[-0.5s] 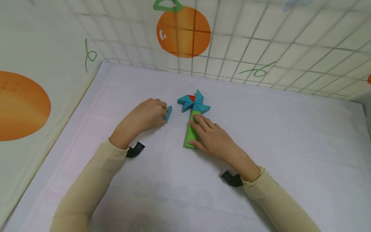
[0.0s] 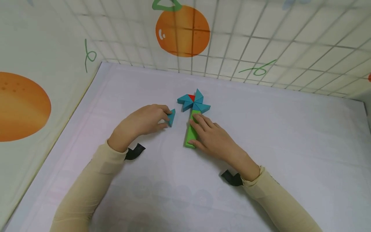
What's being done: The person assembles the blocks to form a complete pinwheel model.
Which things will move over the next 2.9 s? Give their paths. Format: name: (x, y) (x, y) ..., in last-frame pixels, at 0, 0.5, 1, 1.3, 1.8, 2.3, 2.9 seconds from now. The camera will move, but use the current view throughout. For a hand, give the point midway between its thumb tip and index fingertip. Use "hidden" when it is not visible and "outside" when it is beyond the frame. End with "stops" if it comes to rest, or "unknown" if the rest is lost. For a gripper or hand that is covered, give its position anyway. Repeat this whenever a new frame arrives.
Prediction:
blue triangular block: (172, 117) (181, 119) (185, 117) (189, 114) (189, 112) stops
left hand: (167, 126) (176, 125) (179, 123) (183, 122) (183, 121) stops

